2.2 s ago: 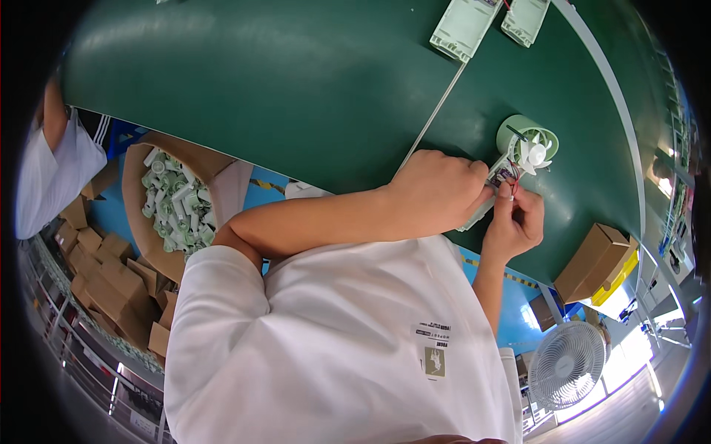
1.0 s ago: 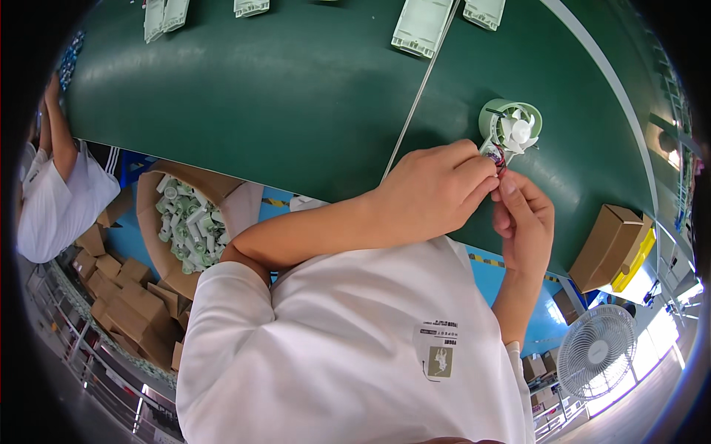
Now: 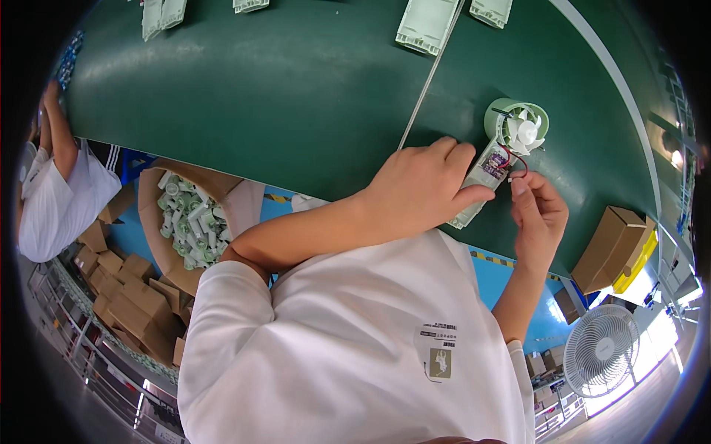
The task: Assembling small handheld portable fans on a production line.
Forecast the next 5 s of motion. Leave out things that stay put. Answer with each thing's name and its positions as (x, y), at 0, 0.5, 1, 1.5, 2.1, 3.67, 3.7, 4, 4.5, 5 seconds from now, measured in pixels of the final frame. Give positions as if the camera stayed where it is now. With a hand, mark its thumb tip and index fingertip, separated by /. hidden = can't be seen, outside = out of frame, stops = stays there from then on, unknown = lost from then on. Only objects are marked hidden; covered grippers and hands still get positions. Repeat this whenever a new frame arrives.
mint green handheld fan: (497, 164) (500, 163) (500, 161) (492, 157) (470, 122) (519, 141) (519, 141) (519, 141) (506, 139) (509, 137)
blue cylindrical battery: hidden hidden hidden hidden (623, 262) (530, 237) (529, 236) (522, 215) (535, 187) (531, 180)
left hand: (475, 183)/(458, 168) (479, 184)/(457, 180) (479, 183)/(456, 178) (472, 182)/(451, 176) (461, 149)/(447, 143) (490, 215)/(509, 208) (489, 213)/(506, 205) (494, 196)/(504, 195) (485, 162)/(475, 140) (485, 162)/(476, 143)
right hand: (517, 181)/(512, 176) (514, 175)/(517, 169) (507, 178)/(512, 175) (503, 169)/(494, 161) (494, 146)/(489, 133) (509, 213)/(513, 215) (508, 213)/(511, 214) (508, 201)/(505, 198) (518, 167)/(523, 162) (523, 161)/(526, 157)

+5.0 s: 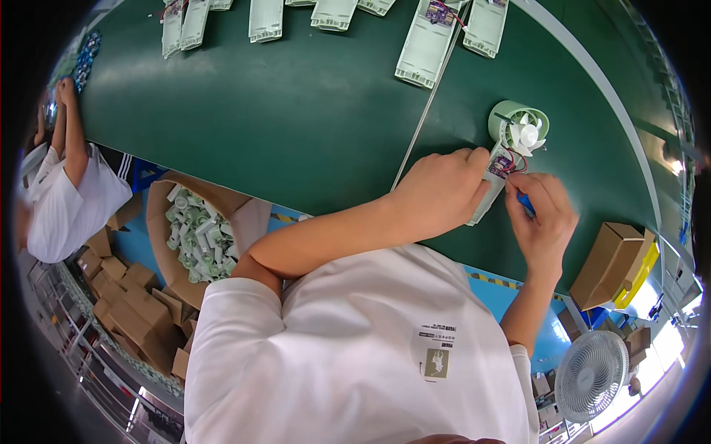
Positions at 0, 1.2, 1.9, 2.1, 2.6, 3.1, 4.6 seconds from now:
mint green handheld fan: (503, 163) (501, 168) (500, 167) (499, 166) (497, 166) (545, 143) hidden
mint green handheld fan: (488, 22) (488, 22) (488, 22) (488, 22) (488, 22) (488, 22) (514, 186)
blue cylindrical battery: (526, 203) (500, 214) (477, 201) (479, 200) (474, 204) (526, 167) hidden
left hand: (481, 188)/(472, 170) (470, 232)/(481, 168) (462, 234)/(483, 184) (463, 236)/(481, 184) (501, 190)/(479, 181) (550, 138)/(530, 140) (468, 221)/(478, 190)
right hand: (516, 186)/(519, 182) (506, 211)/(505, 183) (480, 196)/(496, 186) (478, 197)/(500, 189) (473, 194)/(504, 169) (512, 206)/(524, 196) (484, 232)/(485, 220)

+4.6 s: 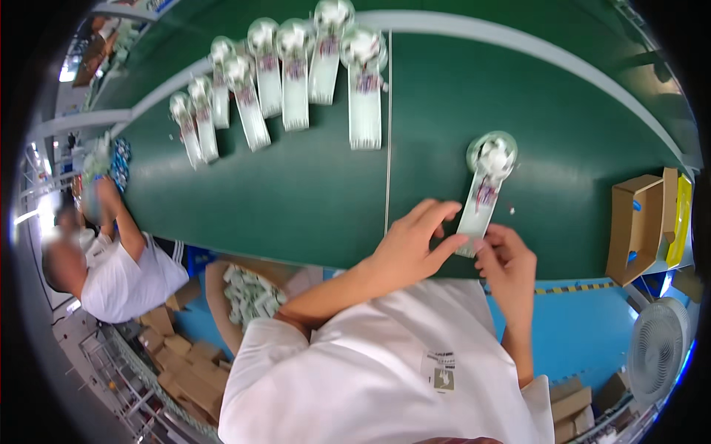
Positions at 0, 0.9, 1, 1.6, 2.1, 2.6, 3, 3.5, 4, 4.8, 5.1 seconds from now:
mint green handheld fan: (484, 192) (484, 191) (484, 190) (490, 191) (488, 190) (488, 191) (479, 192) (491, 178) (478, 186) (478, 191) (484, 190)
left hand: (459, 238)/(457, 208) (478, 215)/(475, 208) (478, 216)/(476, 208) (482, 213)/(463, 214) (482, 213)/(465, 215) (483, 214)/(466, 215) (484, 215)/(472, 190) (500, 219)/(505, 214) (486, 210)/(492, 200) (471, 211)/(470, 204) (476, 214)/(460, 193)
right hand: (481, 243)/(481, 232) (493, 205)/(488, 199) (494, 204)/(489, 197) (500, 191)/(501, 188) (496, 198)/(498, 194) (493, 196)/(494, 190) (510, 213)/(509, 200) (534, 221)/(526, 229) (494, 198)/(480, 205) (482, 203)/(473, 199) (495, 202)/(489, 201)

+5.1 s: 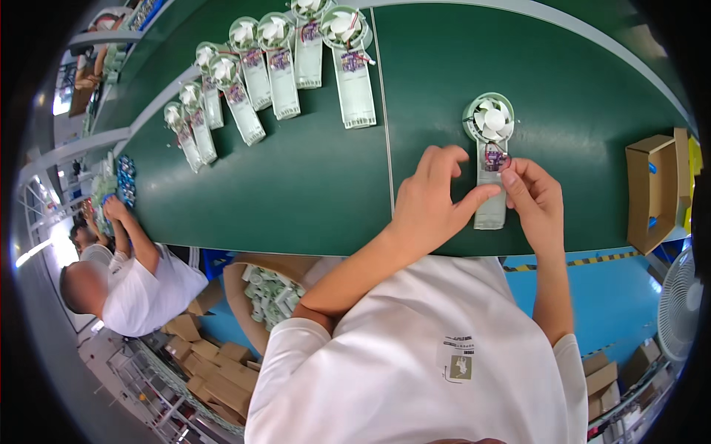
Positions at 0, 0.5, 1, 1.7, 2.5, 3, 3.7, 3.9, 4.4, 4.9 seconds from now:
mint green handheld fan: (492, 159) (493, 164) (492, 162) (487, 159) (478, 150) (478, 150) (478, 150) (478, 150) (482, 153) (486, 153)
blue cylindrical battery: (652, 169) hidden hidden hidden hidden hidden (535, 216) (535, 209) (539, 184) (540, 177)
left hand: (486, 186)/(467, 164) (495, 186)/(474, 177) (499, 182)/(481, 179) (491, 180)/(479, 170) (429, 169)/(412, 136) (494, 218)/(504, 193) (495, 210)/(497, 208) (491, 196)/(493, 192) (478, 179)/(463, 160) (482, 179)/(470, 163)
right hand: (505, 172)/(499, 171) (523, 167)/(521, 166) (520, 162)/(523, 161) (503, 161)/(506, 154) (636, 173)/(638, 165) (578, 206)/(553, 176) (511, 209)/(508, 189) (506, 198)/(506, 188) (509, 170)/(509, 165) (510, 166)/(507, 160)

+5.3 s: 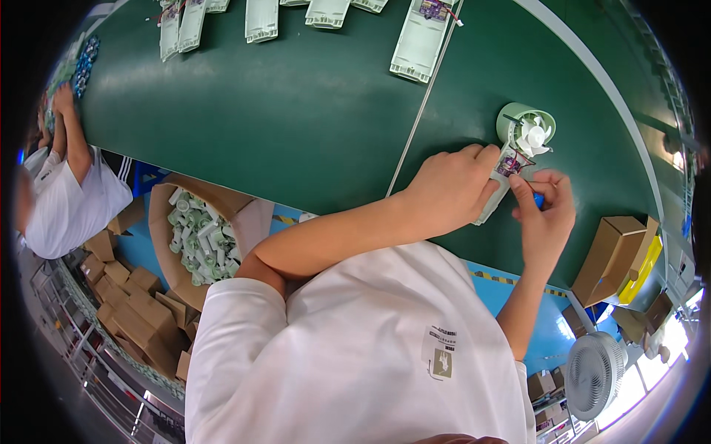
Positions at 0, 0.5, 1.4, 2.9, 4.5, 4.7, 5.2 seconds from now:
mint green handheld fan: (511, 163) (511, 166) (506, 165) (548, 2) hidden hidden hidden
mint green handheld fan: (428, 27) (428, 27) (428, 27) (428, 27) (514, 174) (519, 186) (510, 188)
blue cylindrical battery: (538, 201) (516, 218) (484, 202) (542, 15) hidden hidden hidden
left hand: (489, 186)/(486, 165) (481, 238)/(496, 174) (469, 232)/(490, 176) outside (478, 229)/(467, 171) (494, 233)/(497, 198) (503, 213)/(504, 204)
right hand: (517, 177)/(532, 179) (513, 203)/(515, 186) (492, 191)/(505, 188) (528, 175)/(529, 179) (522, 186)/(516, 182) (518, 199)/(512, 203) (517, 197)/(505, 198)

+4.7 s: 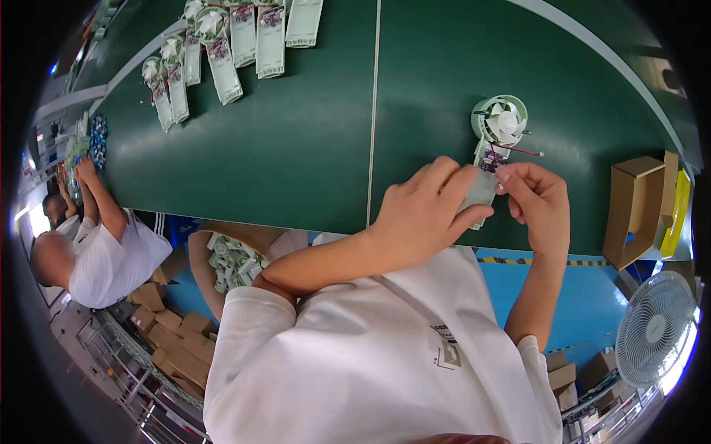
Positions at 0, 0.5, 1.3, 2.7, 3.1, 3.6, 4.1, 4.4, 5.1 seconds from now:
mint green handheld fan: (491, 159) (478, 162) (479, 169) (478, 177) (473, 167) (478, 165) stops
left hand: (483, 213)/(473, 177) (484, 191)/(481, 181) (485, 194)/(459, 184) (511, 160)/(517, 147) (490, 173)/(492, 168) (478, 184)/(476, 184) (479, 193)/(458, 181) (481, 191)/(458, 188) (482, 188)/(459, 189)
right hand: (502, 172)/(499, 178) (498, 171)/(489, 175) (495, 175)/(497, 171) (522, 157)/(525, 148) (510, 168)/(509, 163) (491, 187)/(483, 179) (502, 177)/(501, 175) (501, 176)/(502, 171) (502, 178)/(506, 176)

